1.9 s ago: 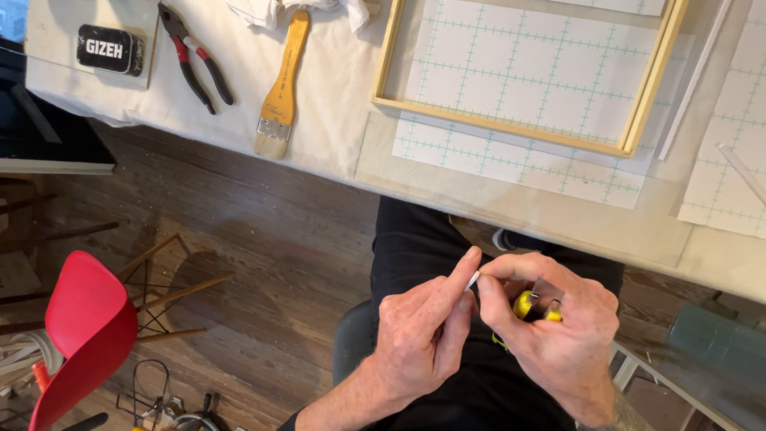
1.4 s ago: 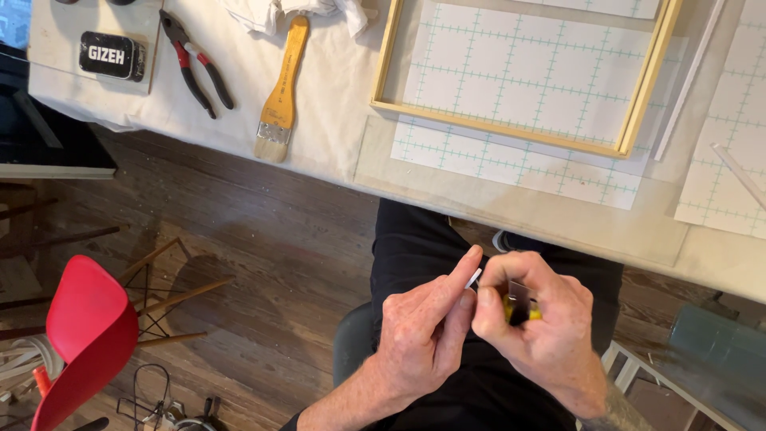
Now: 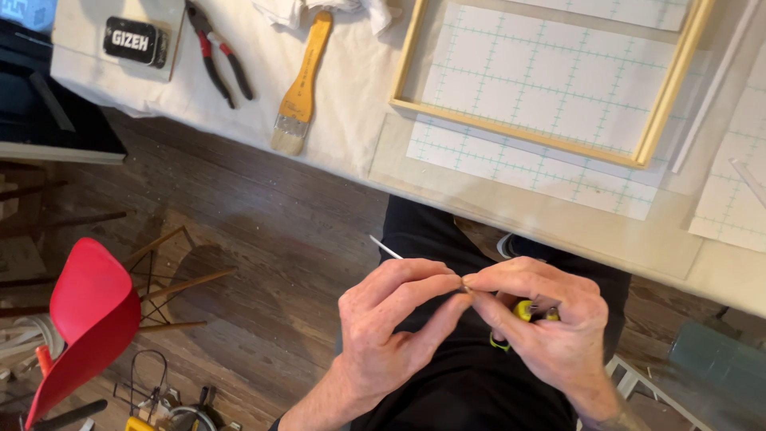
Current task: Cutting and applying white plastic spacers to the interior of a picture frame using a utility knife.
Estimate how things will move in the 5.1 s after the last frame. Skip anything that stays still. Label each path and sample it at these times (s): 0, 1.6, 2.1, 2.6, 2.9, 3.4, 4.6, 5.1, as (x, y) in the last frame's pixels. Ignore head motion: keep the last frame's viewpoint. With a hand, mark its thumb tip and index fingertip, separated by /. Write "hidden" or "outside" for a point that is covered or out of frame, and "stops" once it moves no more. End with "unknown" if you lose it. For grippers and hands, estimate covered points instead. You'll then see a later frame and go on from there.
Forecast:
long white plastic spacer strip: (409, 266) hidden hidden hidden (431, 285) (396, 311) (456, 321) (485, 313)
yellow and black utility knife: (529, 314) hidden hidden hidden (509, 319) (537, 330) (573, 350) (571, 366)
left hand: (466, 294)/(454, 279) (313, 169)/(310, 170) (317, 170)/(317, 171) (334, 189)/(332, 183) (409, 273)/(415, 248) (471, 300)/(477, 278) (452, 279)/(455, 289) (511, 317)/(522, 302)

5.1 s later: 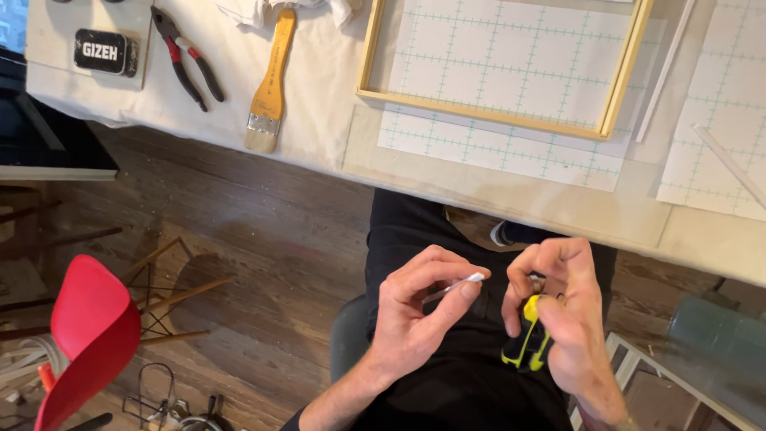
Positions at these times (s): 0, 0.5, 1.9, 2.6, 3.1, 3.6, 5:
long white plastic spacer strip: (449, 287) (469, 291) (437, 260) (431, 263) (441, 266) (440, 263) (416, 259)
yellow and black utility knife: (531, 328) (569, 324) (544, 350) (543, 350) (542, 348) (542, 348) (537, 342)
left hand: (473, 288)/(481, 273) (489, 297)/(495, 285) (501, 324)/(507, 310) (505, 327)/(510, 313) (503, 328)/(510, 314) (503, 325)/(509, 314) (497, 327)/(504, 310)
right hand: (513, 293)/(536, 261) (527, 301)/(538, 290) (511, 324)/(537, 310) (513, 324)/(535, 312) (514, 326)/(541, 315) (509, 322)/(539, 314) (508, 320)/(529, 308)

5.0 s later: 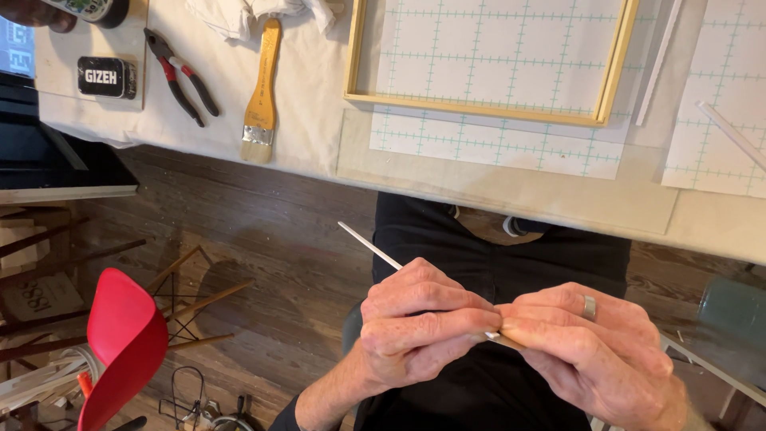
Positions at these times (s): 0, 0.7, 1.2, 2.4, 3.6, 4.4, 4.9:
long white plastic spacer strip: (401, 268) (381, 281) (454, 264) (519, 213) (513, 208) stops
yellow and black utility knife: (527, 350) (527, 337) (593, 362) (630, 301) (627, 284) (630, 281) (632, 280)
left hand: (487, 334)/(491, 317) (492, 329)/(494, 308) (557, 285)/(579, 264) (595, 252)/(629, 235) (601, 252)/(624, 234) (603, 251)/(625, 234) (598, 256)/(623, 234)
right hand: (498, 326)/(516, 315) (496, 319)/(515, 310) (614, 323)/(605, 321) (614, 299)/(643, 264) (611, 294)/(633, 251) stops

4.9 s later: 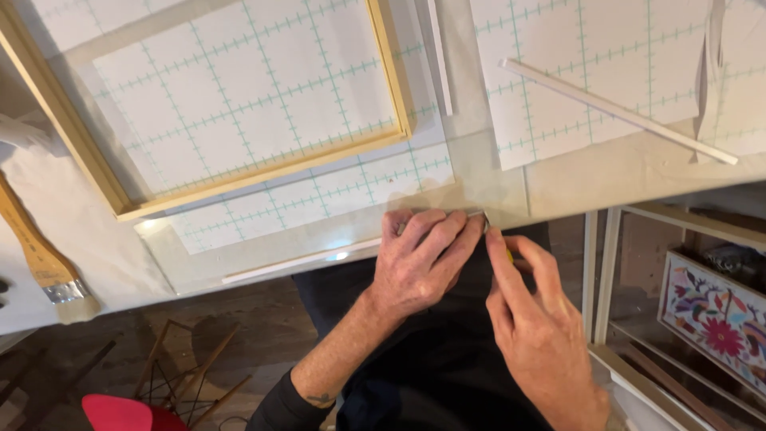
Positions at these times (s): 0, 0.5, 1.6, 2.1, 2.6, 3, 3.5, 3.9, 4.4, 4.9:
long white plastic spacer strip: (354, 248) (351, 252) (290, 374) (425, 397) (434, 410) (378, 421) (384, 407) (383, 414) (378, 414) (371, 423)
yellow and black utility knife: (507, 260) (501, 272) (539, 334) (541, 379) (547, 378) outside outside outside outside outside
left hand: (467, 244)/(476, 218) (464, 246)/(474, 222) outside (446, 421)/(426, 395) (455, 402)/(464, 391) outside outside outside outside outside
right hand: (497, 286)/(492, 237) (495, 284)/(494, 238) (489, 338)/(498, 311) (464, 372)/(482, 352) (528, 375)/(524, 352) (504, 416)/(503, 412) outside outside outside outside

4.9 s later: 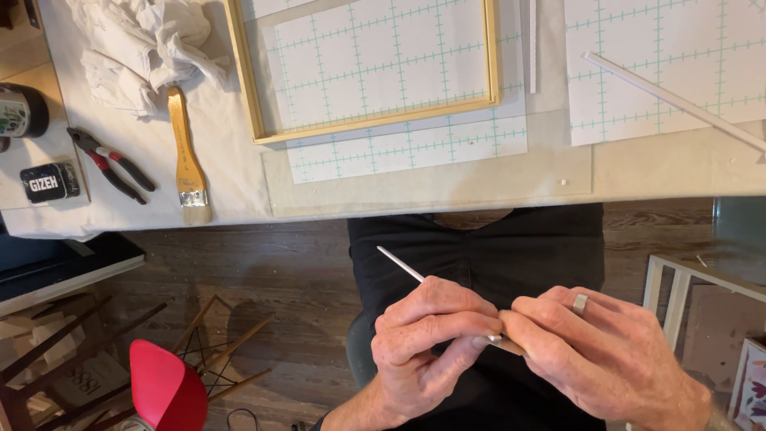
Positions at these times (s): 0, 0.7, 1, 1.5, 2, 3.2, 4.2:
long white plastic spacer strip: (424, 280) (402, 291) (414, 290) (396, 300) (414, 263) (433, 197) (431, 197)
yellow and black utility knife: (522, 352) (525, 339) (528, 339) (534, 337) (553, 299) (561, 250) (552, 244)
left hand: (494, 332)/(493, 323) (492, 324)/(493, 314) (496, 324)/(497, 313) (501, 325)/(502, 316) (503, 283)/(511, 266) (521, 213)/(537, 190) (522, 219)/(538, 193)
right hand: (514, 345)/(515, 314) (523, 333)/(515, 305) (519, 331)/(518, 305) (518, 325)/(519, 304) (531, 298)/(534, 285) (551, 250)/(563, 211) (542, 241)/(551, 201)

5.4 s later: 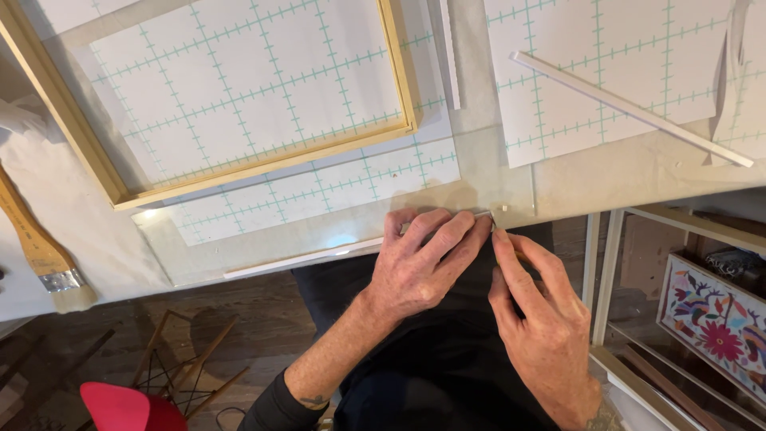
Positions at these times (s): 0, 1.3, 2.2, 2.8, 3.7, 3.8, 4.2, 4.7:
long white plastic spacer strip: (359, 245) (359, 247) (358, 247) (360, 248) (359, 255) (360, 265) (348, 360) (341, 396)
yellow and black utility knife: (509, 273) (516, 265) (515, 261) (560, 256) (550, 252) (547, 251) (540, 238) (567, 248)
tiny white plastic offcut: (505, 207) (505, 207) (505, 207) (505, 207) hidden hidden hidden (507, 226)
left hand: (469, 248)/(483, 219) (467, 250)/(481, 223) (466, 249)/(481, 221) (467, 252)/(481, 220) (465, 234)/(469, 213) (466, 241)/(469, 221) (455, 349)/(455, 348) (436, 363)/(430, 362)
right hand: (497, 268)/(499, 233) (498, 278)/(498, 235) (503, 276)/(498, 235) (539, 256)/(582, 205) (508, 238)/(537, 226) (507, 232)/(538, 224) (508, 222)/(535, 215) (525, 229)/(560, 220)

